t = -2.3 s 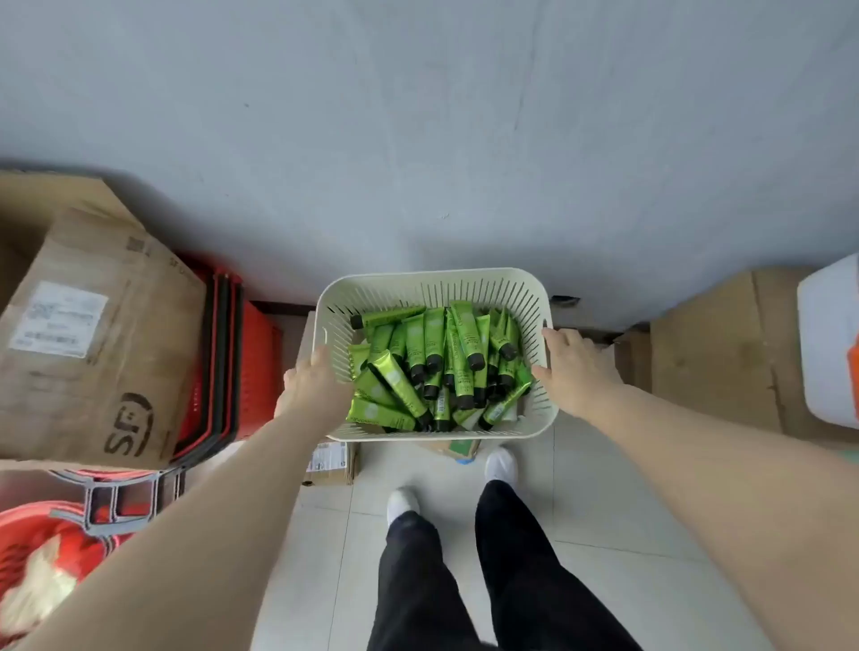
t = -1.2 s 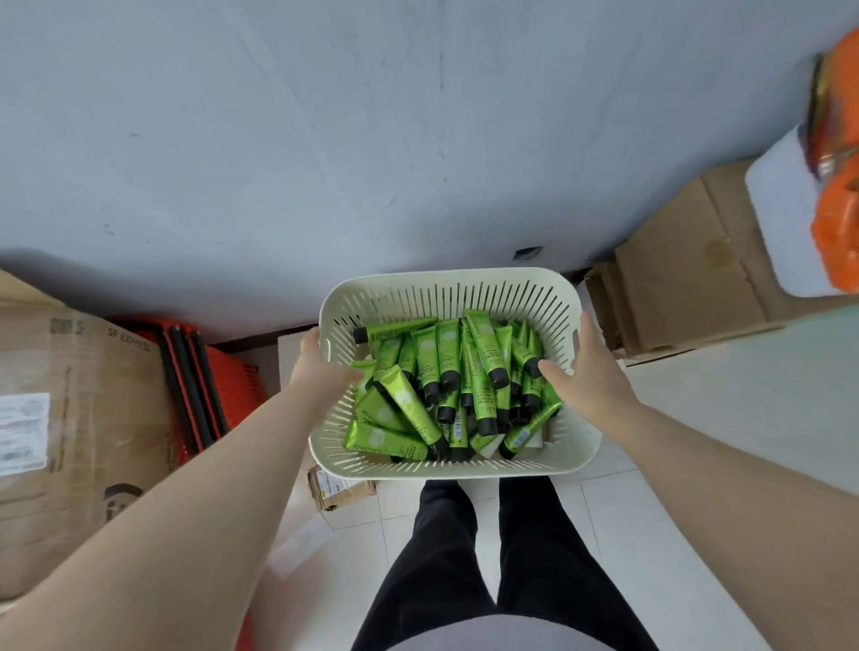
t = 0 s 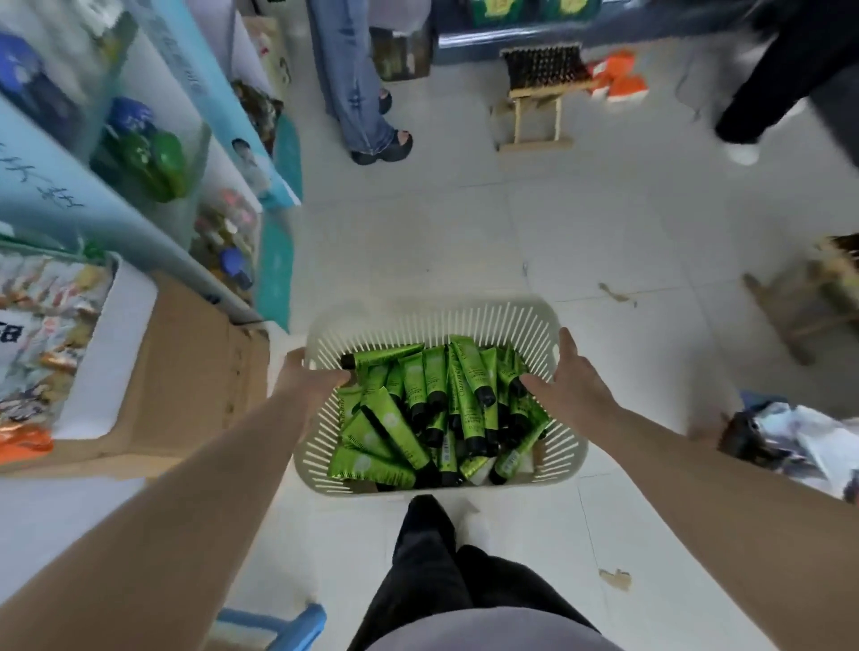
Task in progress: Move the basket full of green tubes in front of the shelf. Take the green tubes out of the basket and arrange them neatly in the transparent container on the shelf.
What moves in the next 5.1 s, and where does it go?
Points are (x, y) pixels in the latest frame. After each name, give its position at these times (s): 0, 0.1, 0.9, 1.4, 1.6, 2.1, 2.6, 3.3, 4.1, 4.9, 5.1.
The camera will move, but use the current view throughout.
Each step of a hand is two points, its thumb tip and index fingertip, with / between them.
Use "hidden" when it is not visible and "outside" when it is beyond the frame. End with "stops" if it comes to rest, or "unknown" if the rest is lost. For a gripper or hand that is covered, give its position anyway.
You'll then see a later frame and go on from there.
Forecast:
white slotted plastic basket: (439, 396) (462, 366) (666, 180) (810, 120) outside outside outside outside outside stops
left hand: (349, 371)/(310, 350) (380, 328)/(342, 308) (632, 102)/(613, 96) (815, 32)/(796, 29) outside outside outside outside outside outside outside
right hand: (523, 374)/(564, 325) (550, 347)/(594, 306) (755, 187)/(808, 184) outside outside outside outside outside outside outside outside

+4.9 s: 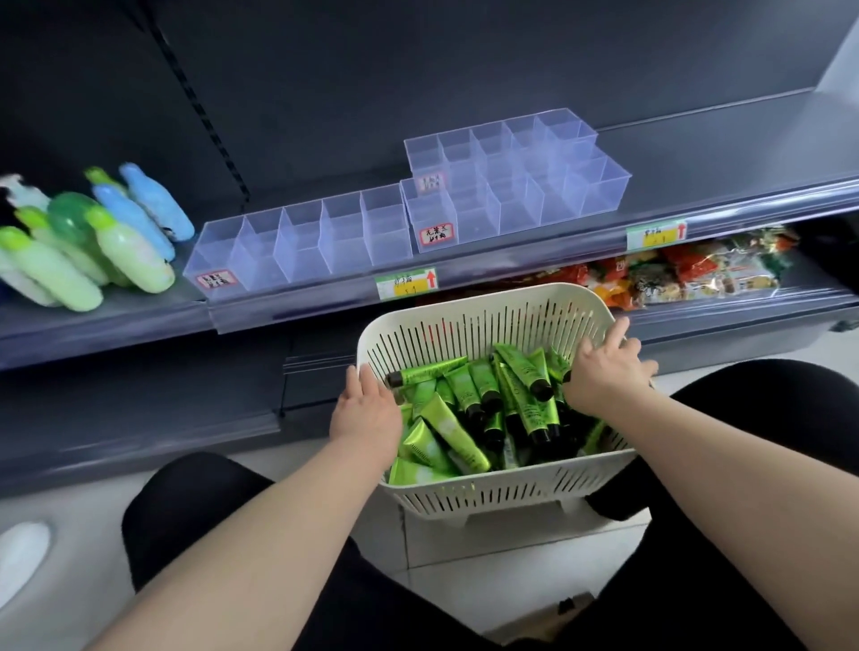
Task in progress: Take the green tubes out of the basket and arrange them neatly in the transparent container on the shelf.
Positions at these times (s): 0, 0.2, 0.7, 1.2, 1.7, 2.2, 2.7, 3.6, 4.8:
white slotted plastic basket: (494, 400) (487, 401) (416, 410) (421, 412) (463, 401) (465, 398) stops
clear divided organizer tray: (302, 242) (302, 242) (302, 242) (302, 242) (302, 242) (302, 242) (302, 242) (355, 225) (376, 227)
clear divided organizer tray: (517, 199) (517, 199) (517, 199) (517, 199) (517, 199) (517, 199) (517, 199) (575, 186) (608, 194)
clear divided organizer tray: (499, 148) (499, 148) (499, 148) (499, 148) (499, 148) (499, 148) (499, 148) (499, 148) (555, 143)
left hand: (368, 420)/(372, 371) (357, 429)/(358, 372) (281, 459)/(276, 403) (309, 430)/(302, 390) (351, 403)/(346, 363) (359, 406)/(350, 376) (349, 262)/(330, 209) (422, 228)/(376, 199) (436, 201)/(414, 181)
right hand: (583, 380)/(592, 342) (556, 389)/(577, 342) (472, 394)/(495, 345) (500, 384)/(515, 362) (527, 356)/(548, 340) (540, 374)/(549, 355) (435, 244)/(430, 186) (461, 179)/(468, 164) (462, 182)/(474, 160)

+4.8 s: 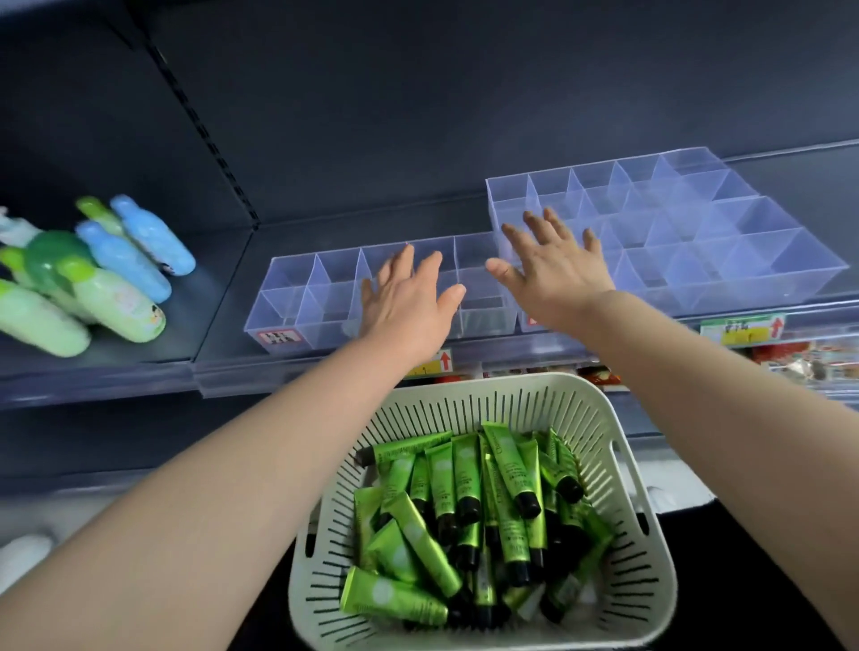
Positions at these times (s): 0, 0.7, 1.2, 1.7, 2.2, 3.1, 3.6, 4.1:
green tube with black cap: (467, 477) (467, 477) (467, 477) (467, 477) (470, 450) (419, 271) (470, 209) (466, 218)
green tube with black cap: hidden hidden hidden (520, 456) (527, 440) (535, 307) (553, 215) (529, 200)
left hand: (456, 279)/(433, 245) (413, 473)/(417, 449) (429, 491)/(426, 471) (435, 461)/(428, 467) (462, 488)/(445, 458) (407, 266)/(403, 257) (460, 199)/(466, 160) (453, 207)/(460, 151)
right hand: (491, 256)/(509, 221) (461, 477)/(451, 461) (462, 518)/(472, 480) (500, 474)/(525, 471) (513, 434)/(535, 448) (533, 290)/(541, 265) (562, 194)/(570, 173) (535, 173)/(537, 150)

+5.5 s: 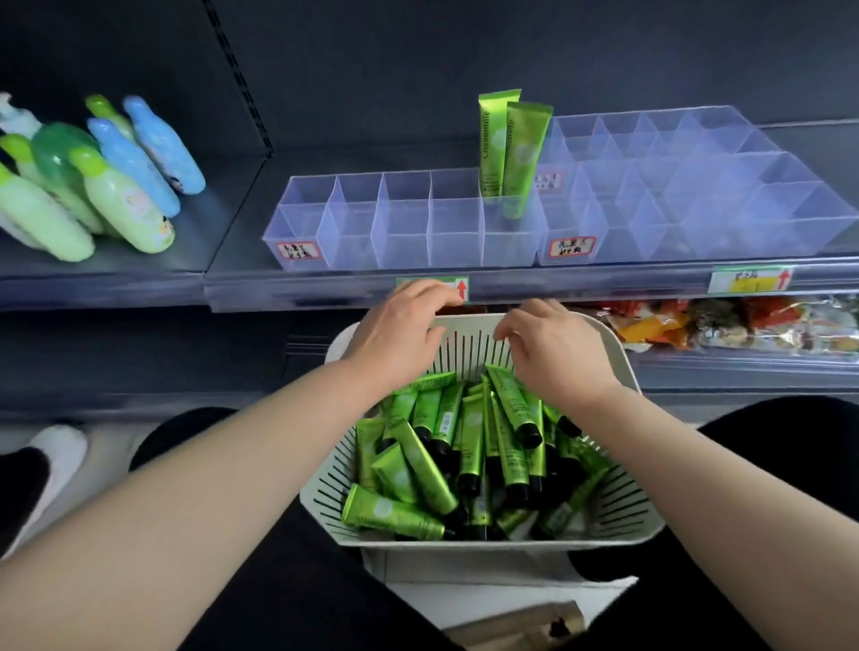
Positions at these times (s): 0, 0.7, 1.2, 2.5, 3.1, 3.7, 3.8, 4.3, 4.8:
green tube with black cap: (424, 467) (424, 467) (427, 472) (482, 122) (448, 147) (436, 144) stops
green tube with black cap: (513, 403) (514, 434) (505, 430) (570, 238) (527, 167) (471, 123) (465, 126) (463, 160) (463, 164)
left hand: (440, 325)/(458, 296) (436, 415)/(431, 389) (400, 408)/(417, 385) (444, 86)/(469, 68) (433, 107)/(449, 101) (389, 136)/(406, 95) (379, 148)/(396, 109) (373, 151)/(383, 110) (387, 161)/(406, 140)
right hand: (516, 334)/(497, 333) (506, 451)/(524, 392) (474, 433)/(500, 402) (591, 198)/(578, 177) (553, 117)/(538, 94) (483, 69)/(472, 54) (474, 70)/(463, 56) (477, 114)/(466, 100) (485, 113)/(465, 92)

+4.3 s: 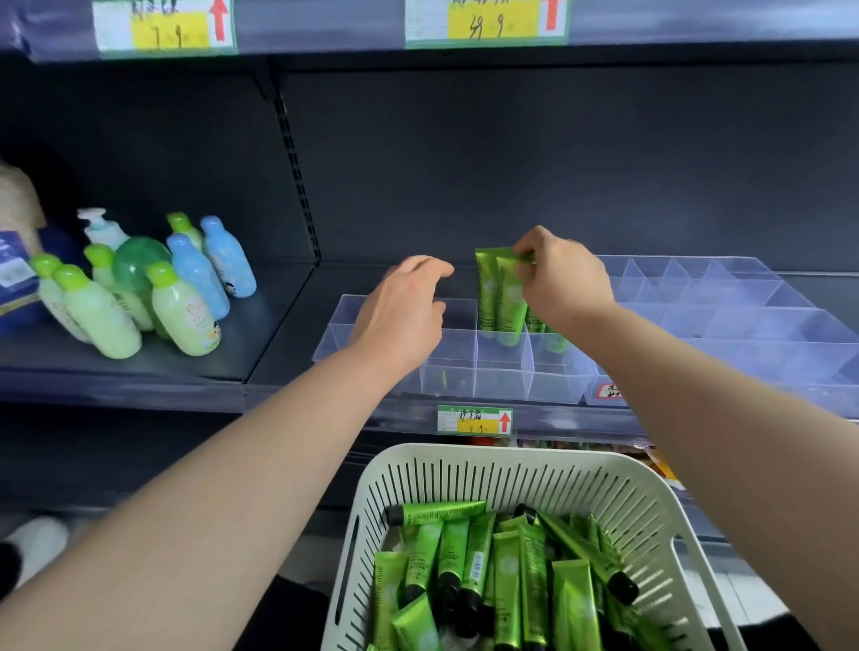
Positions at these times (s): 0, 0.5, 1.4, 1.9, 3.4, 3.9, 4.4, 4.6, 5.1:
green tube with black cap: hidden hidden hidden hidden (490, 543) (465, 351) (469, 277) (462, 283) (447, 286)
green tube with black cap: hidden hidden hidden hidden (560, 587) (518, 427) (546, 393) (546, 392) (499, 326)
left hand: (433, 292)/(446, 257) (447, 303)/(465, 284) (495, 560)/(502, 535) (501, 563)/(507, 538) (499, 529)/(480, 540) (429, 302)/(431, 285) (442, 253)/(452, 243) (433, 265)/(448, 250) (398, 255)/(422, 217)
right hand: (531, 264)/(519, 250) (542, 268)/(523, 247) (581, 579)/(548, 555) (570, 599)/(549, 578) (566, 541)/(550, 525) (535, 386)/(514, 374) (562, 340)/(540, 331) (560, 342)/(540, 334) (521, 266)/(495, 260)

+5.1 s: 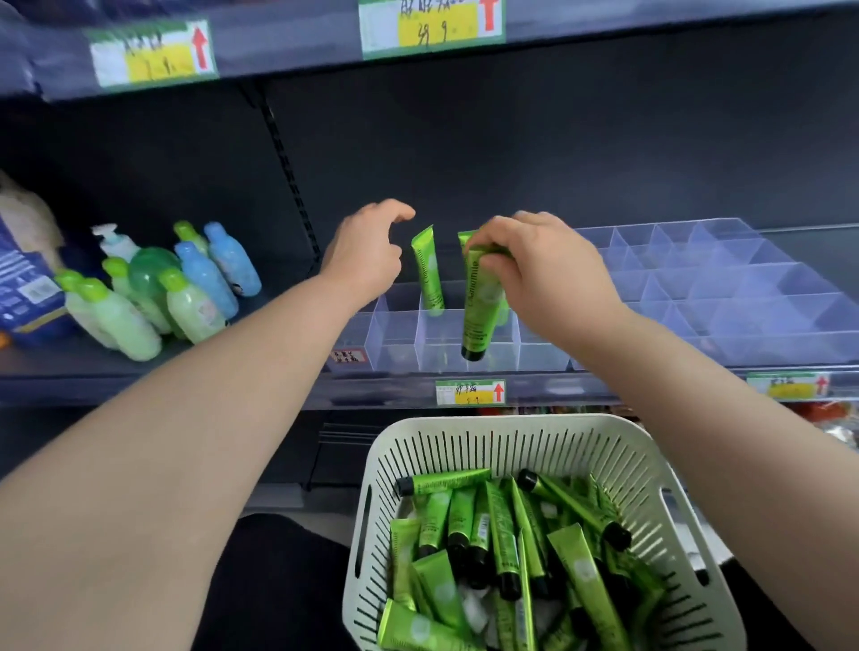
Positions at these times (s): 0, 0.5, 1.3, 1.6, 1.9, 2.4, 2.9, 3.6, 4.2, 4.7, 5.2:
green tube with black cap: (482, 303) (463, 269) (452, 284) stops
green tube with black cap: (503, 537) (503, 537) (503, 537) (503, 537) (503, 537) (503, 537) (503, 537) (503, 537) (510, 545) (515, 558) (475, 506)
green tube with black cap: (587, 587) (587, 587) (587, 587) (587, 587) (587, 587) (587, 587) (593, 601) (584, 541) (576, 538) (576, 537) (556, 489)
left hand: (387, 245)/(406, 208) (408, 242)/(426, 244) (380, 252)/(389, 225) (393, 256)/(406, 236) (396, 294)/(418, 276) (476, 494)/(487, 472) (483, 515)/(490, 495) (497, 505)/(494, 504) (525, 514)/(490, 494) (542, 545)/(525, 527) (468, 457)/(473, 453)
right hand: (494, 246)/(470, 242) (469, 214)/(448, 213) (458, 245)/(438, 235) (459, 241)/(438, 223) (482, 310)/(466, 295) (579, 495)/(556, 476) (570, 550)/(556, 523) (579, 489)/(566, 470) (569, 488)/(558, 467) (571, 491)/(559, 471) (550, 462)/(534, 445)

